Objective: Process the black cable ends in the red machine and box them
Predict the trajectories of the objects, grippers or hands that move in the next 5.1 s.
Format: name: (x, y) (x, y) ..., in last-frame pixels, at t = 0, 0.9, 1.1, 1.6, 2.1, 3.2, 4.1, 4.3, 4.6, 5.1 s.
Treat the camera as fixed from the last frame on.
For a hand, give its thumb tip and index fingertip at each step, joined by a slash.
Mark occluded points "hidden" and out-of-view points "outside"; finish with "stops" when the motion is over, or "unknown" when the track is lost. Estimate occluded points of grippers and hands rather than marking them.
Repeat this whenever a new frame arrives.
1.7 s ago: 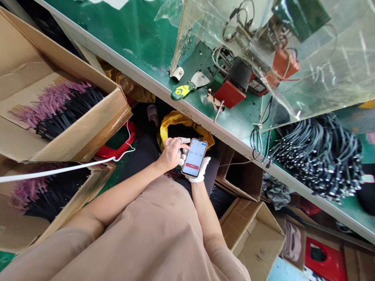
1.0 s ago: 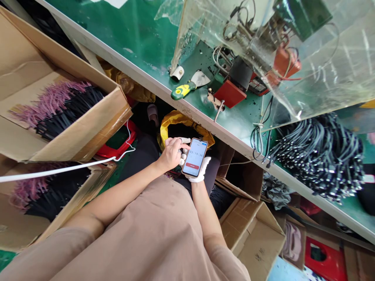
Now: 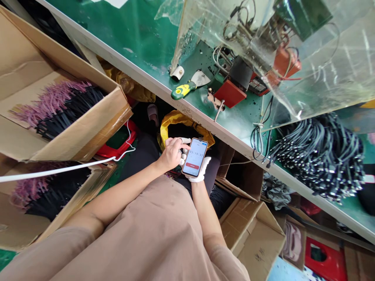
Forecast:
smartphone: (195, 158) (195, 158) (195, 158) (199, 154) (200, 145) (169, 108) (157, 90) (155, 89) (149, 83) (138, 71)
left hand: (177, 152)/(188, 147) (177, 153)/(187, 147) (178, 153)/(187, 146) (176, 151)/(187, 144) (185, 168)/(179, 148) (178, 141)/(151, 113) (164, 125)/(138, 90) (163, 126)/(137, 93) (155, 122)/(131, 88) (147, 103)/(122, 75)
right hand: (209, 156)/(189, 149) (208, 154)/(188, 150) (208, 154)/(187, 150) (215, 154)/(190, 145) (218, 141)/(191, 133) (196, 106)/(150, 90) (176, 78)/(136, 80) (170, 79)/(136, 76) (174, 75)/(145, 72) (214, 140)/(195, 137)

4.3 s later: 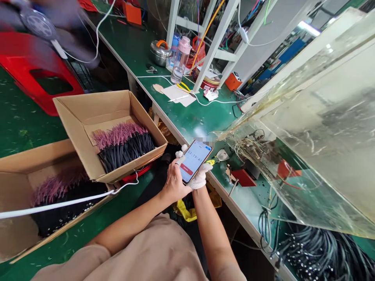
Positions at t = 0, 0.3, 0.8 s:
smartphone: (195, 161) (192, 156) (185, 142)
left hand: (187, 182)/(183, 160) (183, 177)/(180, 155) (182, 160)/(176, 143)
right hand: (208, 163)/(187, 152) (211, 163)/(192, 149) (225, 210)/(207, 197)

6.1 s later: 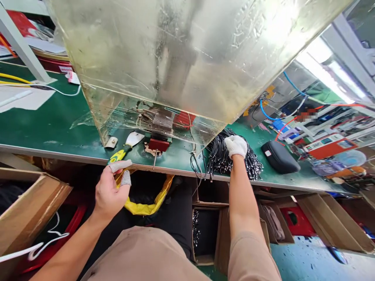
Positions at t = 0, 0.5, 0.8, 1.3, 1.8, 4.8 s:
scraper with green and yellow handle: (126, 148) (126, 148) (126, 148) (139, 150) (155, 153) hidden
pair of black cables: hidden (247, 127) (227, 161) (215, 180) (226, 178) (207, 188)
left hand: (127, 176)/(124, 165) (124, 166)/(125, 156) (124, 162)/(127, 154) (122, 166)/(126, 155) (148, 161)/(149, 154) unknown
right hand: (224, 142)/(225, 143) (241, 134)/(241, 133) (233, 144)/(234, 140) (216, 170)/(218, 164) (220, 178)/(221, 171) (199, 187)/(193, 182)

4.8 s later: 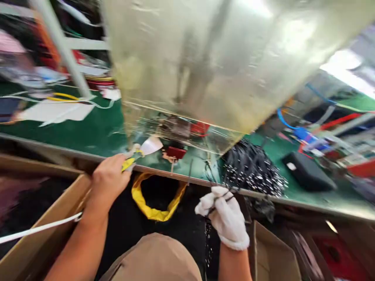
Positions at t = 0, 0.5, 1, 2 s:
scraper with green and yellow handle: hidden (151, 148) (139, 153) (141, 151)
pair of black cables: (226, 199) (216, 191) (190, 168) (169, 168)
right hand: (217, 197)/(210, 191) (211, 193)/(208, 185) (183, 193)/(178, 188) (168, 152)/(167, 153)

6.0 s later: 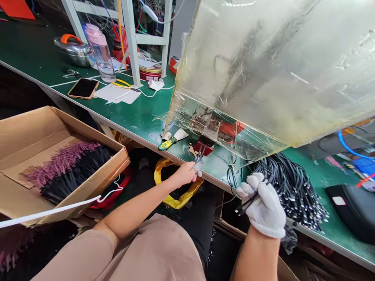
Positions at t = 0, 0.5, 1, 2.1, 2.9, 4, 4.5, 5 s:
pair of black cables: (199, 158) (163, 165) hidden (152, 170) (179, 201) (168, 165) (172, 163) (175, 155)
pair of black cables: (251, 200) (223, 170) (198, 165) (199, 164) (197, 155) stops
left hand: (199, 168)/(199, 174) (163, 184)/(164, 202) unknown
right hand: (259, 184)/(258, 180) (213, 186)/(206, 180) (197, 161)/(194, 161) (201, 148)/(198, 147) (192, 168)/(192, 173) (271, 167)/(278, 168) unknown

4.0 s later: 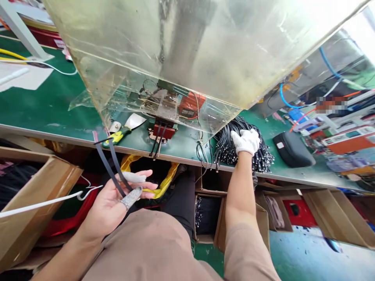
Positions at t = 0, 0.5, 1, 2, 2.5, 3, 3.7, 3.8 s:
pair of black cables: (112, 166) (115, 163) (114, 152) (132, 133) (150, 136) outside (22, 177) (23, 176)
pair of black cables: (158, 142) (158, 142) (158, 142) (156, 144) (160, 140) (70, 196) (84, 171) (85, 170)
pair of black cables: hidden hidden hidden hidden (240, 159) (175, 158) (165, 151) (165, 151)
left hand: (141, 188)/(140, 177) (139, 185)/(140, 174) (143, 171)/(140, 160) (155, 145)/(150, 141) (167, 149)/(166, 162) (46, 243)/(71, 267) (83, 195)/(100, 205) (83, 195)/(100, 207)

